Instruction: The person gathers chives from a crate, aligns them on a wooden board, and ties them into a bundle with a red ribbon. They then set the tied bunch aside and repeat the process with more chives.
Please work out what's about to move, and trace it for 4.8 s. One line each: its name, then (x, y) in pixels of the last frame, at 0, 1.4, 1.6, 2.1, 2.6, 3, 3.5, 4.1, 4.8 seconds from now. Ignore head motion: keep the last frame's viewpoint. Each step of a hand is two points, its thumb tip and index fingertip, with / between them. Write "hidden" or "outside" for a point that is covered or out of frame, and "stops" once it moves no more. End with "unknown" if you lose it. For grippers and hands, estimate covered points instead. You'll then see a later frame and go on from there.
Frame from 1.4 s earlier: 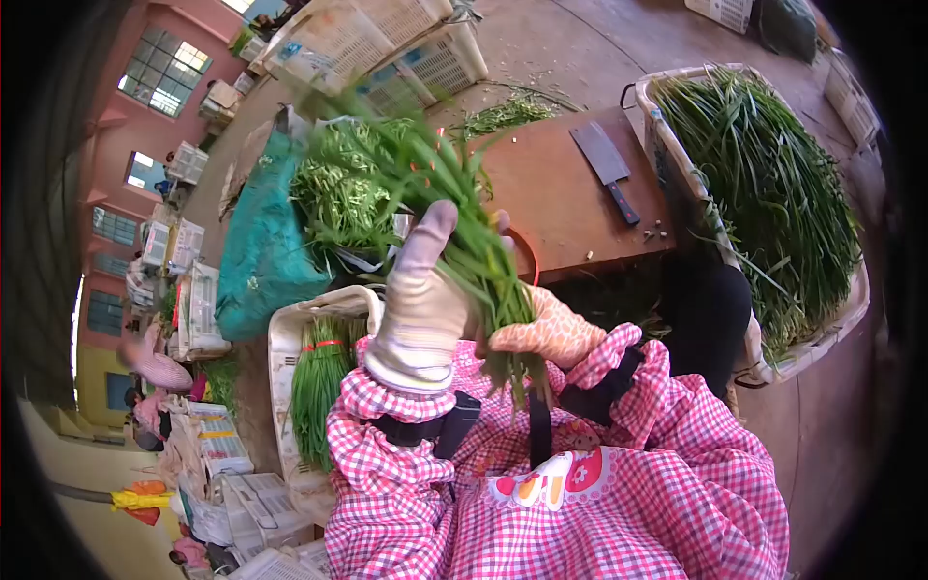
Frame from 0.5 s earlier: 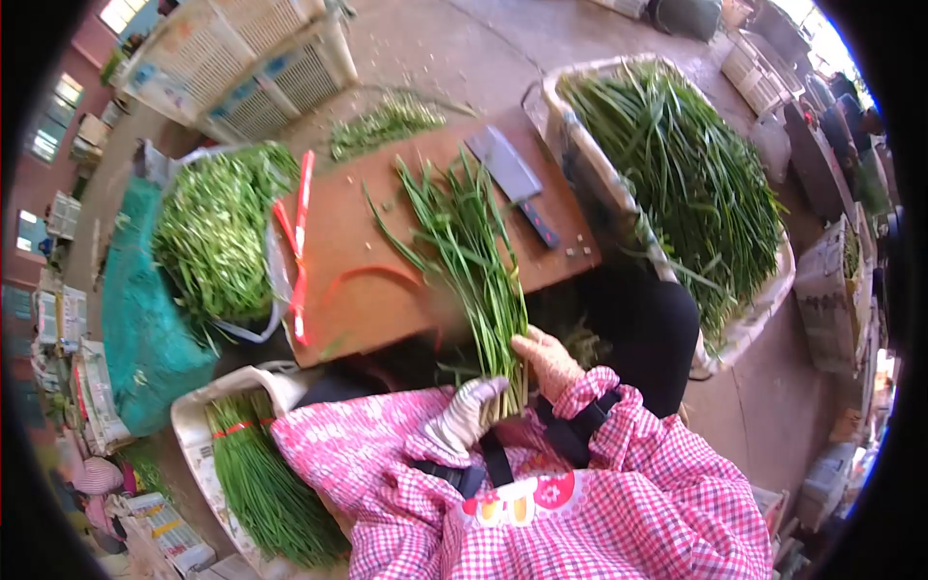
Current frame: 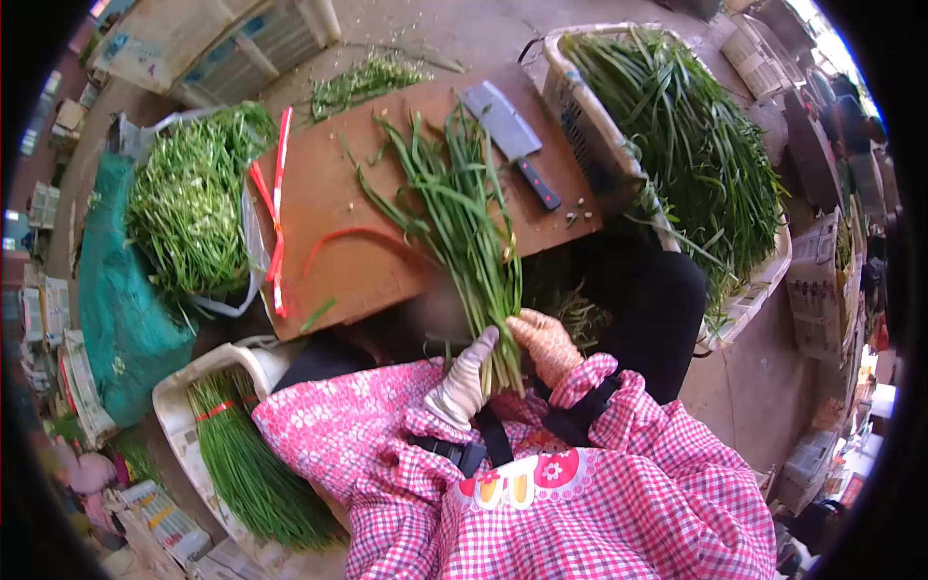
small bunch of green chives: (471, 246) (284, 373) (281, 385) (324, 416) (338, 384) (233, 390) (258, 446) (343, 513) (251, 450)
left hand: (486, 332)/(510, 335) (317, 499)/(303, 490) (308, 507)/(292, 502) (320, 534)/(304, 522) (324, 528)/(295, 495) (200, 493)/(162, 466) (164, 506)/(133, 491) (196, 542)/(175, 538) (149, 501)/(126, 492)
right hand: (507, 322)/(499, 321) (724, 263)/(707, 240) (629, 393)/(634, 356) (536, 430)/(533, 415) (487, 373)/(467, 368) (616, 401)/(590, 404) (572, 518)/(549, 517) (485, 422)/(433, 375) (581, 422)/(550, 396)

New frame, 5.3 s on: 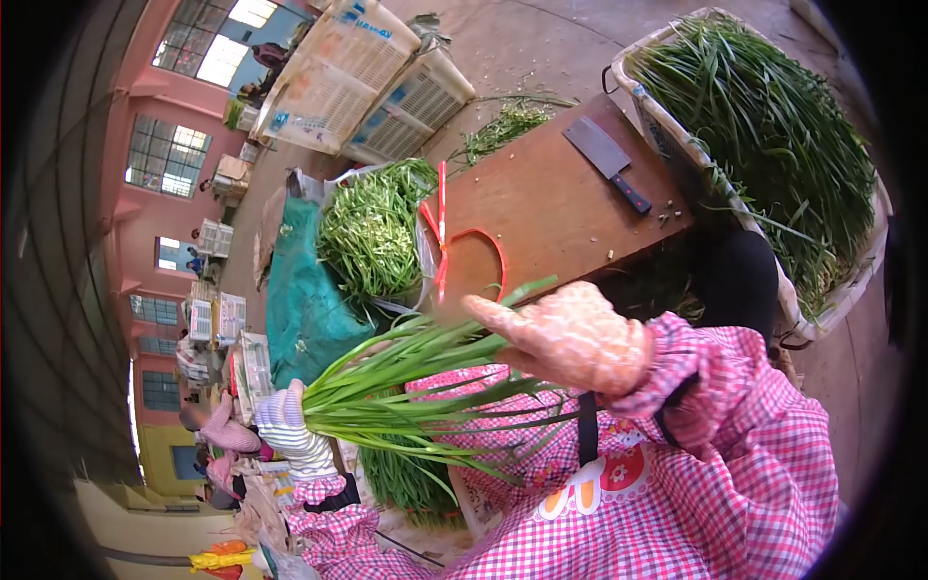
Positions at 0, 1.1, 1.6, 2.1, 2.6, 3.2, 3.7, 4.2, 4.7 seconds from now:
small bunch of green chives: (403, 389) (420, 382) (415, 341) (638, 253) (603, 97) (585, 110) (500, 111) (515, 177) (520, 176)
red ribbon strip: (493, 242) (493, 242) (493, 242) (493, 242) (493, 242) (514, 242) (534, 242) (506, 238) (528, 243)
left hand: (305, 397)/(293, 381) (306, 393)/(297, 380) (318, 359)/(298, 343) (529, 287)/(525, 279) (501, 299)/(493, 297) (507, 262)/(500, 258) (541, 247)/(533, 233) (491, 264)/(485, 254) (508, 249)/(508, 250)
right hand: (512, 352)/(479, 302) (581, 364)/(572, 323) (650, 362)/(624, 351) (593, 247)/(564, 237) (555, 132)/(563, 117) (552, 160)/(560, 140) (493, 158)/(507, 141) (521, 218)/(522, 206) (524, 217)/(525, 206)

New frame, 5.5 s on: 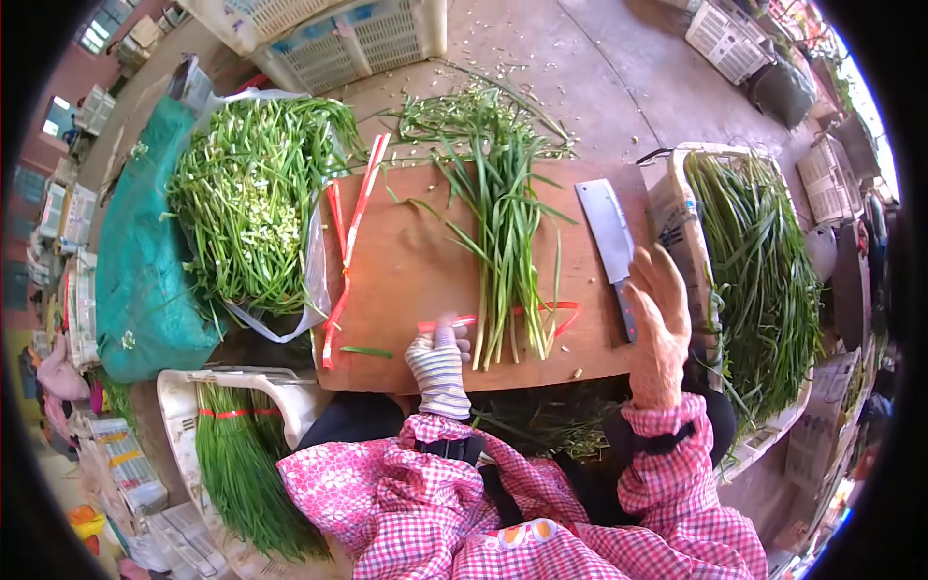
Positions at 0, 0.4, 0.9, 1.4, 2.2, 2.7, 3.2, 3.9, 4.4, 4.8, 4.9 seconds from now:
left hand: (444, 314)/(456, 319) (448, 302)/(458, 308) (461, 323)/(457, 305) (519, 338)/(537, 313) (520, 339)/(541, 313) (523, 336)/(539, 315) (423, 349)/(407, 332) (402, 296)/(406, 293) (415, 341)/(381, 320) (486, 353)/(465, 330) (492, 346)/(478, 322)
right hand: (630, 295)/(647, 253) (573, 341)/(570, 329) (548, 315)/(546, 307) (549, 321)/(545, 323) (556, 338)/(567, 333) (550, 497)/(547, 489) (566, 387)/(567, 366) (560, 297)/(552, 291) (741, 249)/(750, 213) (765, 222)/(786, 188) (762, 221)/(782, 189)

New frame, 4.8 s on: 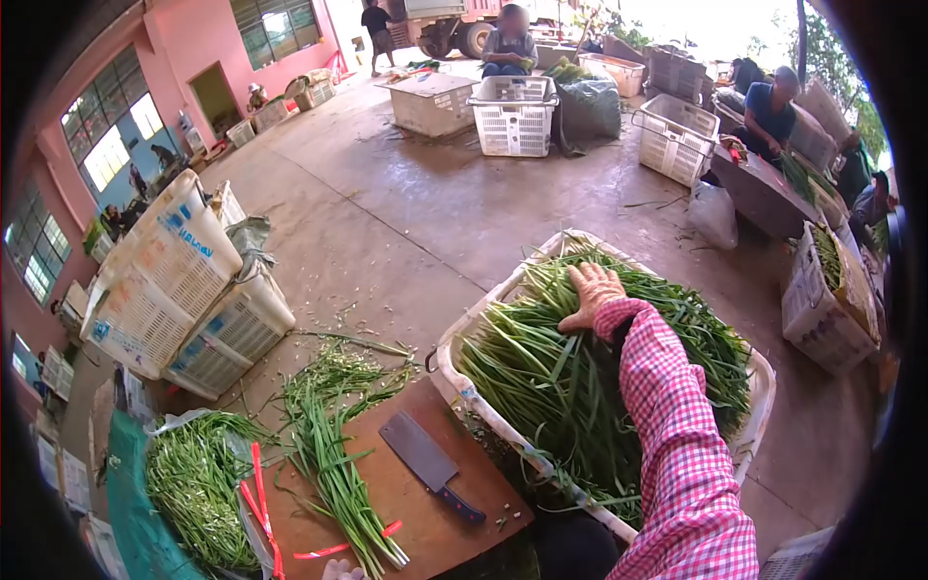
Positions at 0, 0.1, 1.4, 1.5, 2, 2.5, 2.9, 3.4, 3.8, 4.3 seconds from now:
large bunch of green chives: hidden hidden (549, 414) (549, 412) (562, 441) (553, 457) (519, 451) (546, 477) (546, 482) (581, 503)
left hand: (342, 574)/(332, 562) (342, 570)/(336, 556) (497, 425)/(496, 414) (496, 425)/(502, 413) (493, 432)/(498, 419) (496, 440)/(490, 426) (489, 466)/(478, 435) (535, 513)/(512, 475) (523, 507)/(506, 468) (541, 510)/(523, 477)
right hand: (563, 328)/(574, 266) (563, 327)/(576, 267) (538, 468)/(519, 430) (551, 479)/(524, 441) (583, 368)/(549, 328) (618, 419)/(605, 387) (520, 438)/(506, 397) (528, 481)/(512, 441) (535, 517)/(517, 488) (600, 467)/(601, 412)

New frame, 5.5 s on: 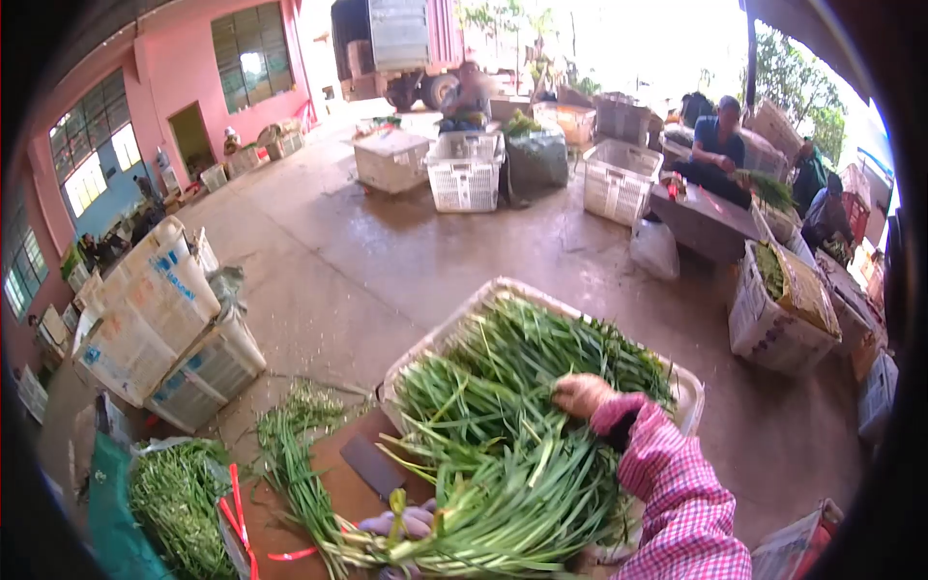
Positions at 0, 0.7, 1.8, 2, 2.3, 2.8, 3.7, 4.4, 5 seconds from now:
large bunch of green chives: (486, 529) (525, 554) (333, 528) outside outside outside outside outside outside
left hand: (397, 567)/(389, 521) (508, 579)/(499, 544) (190, 522)/(199, 507) (219, 563)/(235, 539) outside/(265, 576) outside outside unknown
right hand: (554, 398)/(555, 393) (452, 506)/(439, 504) (594, 488)/(586, 471) outside/(528, 574) outside outside outside outside outside

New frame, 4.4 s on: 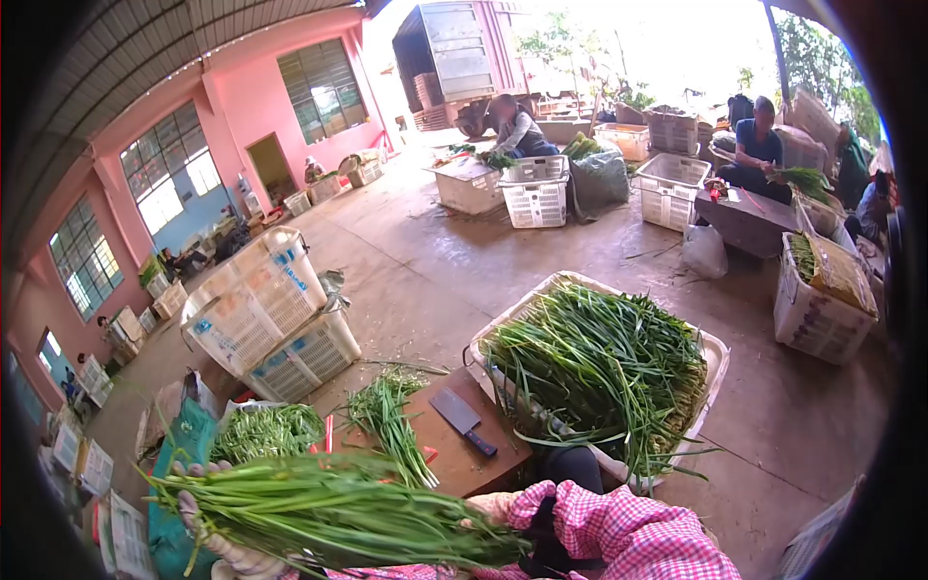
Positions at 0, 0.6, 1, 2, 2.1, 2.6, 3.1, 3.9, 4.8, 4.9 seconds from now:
large bunch of green chives: (334, 510) (367, 458) (407, 486) (453, 481) (456, 481) (544, 417) (622, 412) (610, 428) (625, 428) (628, 429)
left hand: (200, 509)/(195, 473) (270, 480)/(247, 446) (331, 521)/(338, 510) (361, 520)/(389, 510) (369, 508)/(401, 499) (490, 426)/(538, 424) (596, 456)/(625, 449) (578, 447)/(616, 439) (606, 456)/(631, 460) (611, 461)/(631, 466)
right hand: (461, 530)/(449, 521) (387, 483)/(332, 503) (466, 447)/(419, 445) (487, 431)/(457, 435) (480, 432)/(452, 438) (565, 347)/(539, 360) (633, 431)/(620, 424) (645, 471)/(646, 444) (642, 473)/(643, 464) (632, 477)/(641, 457)

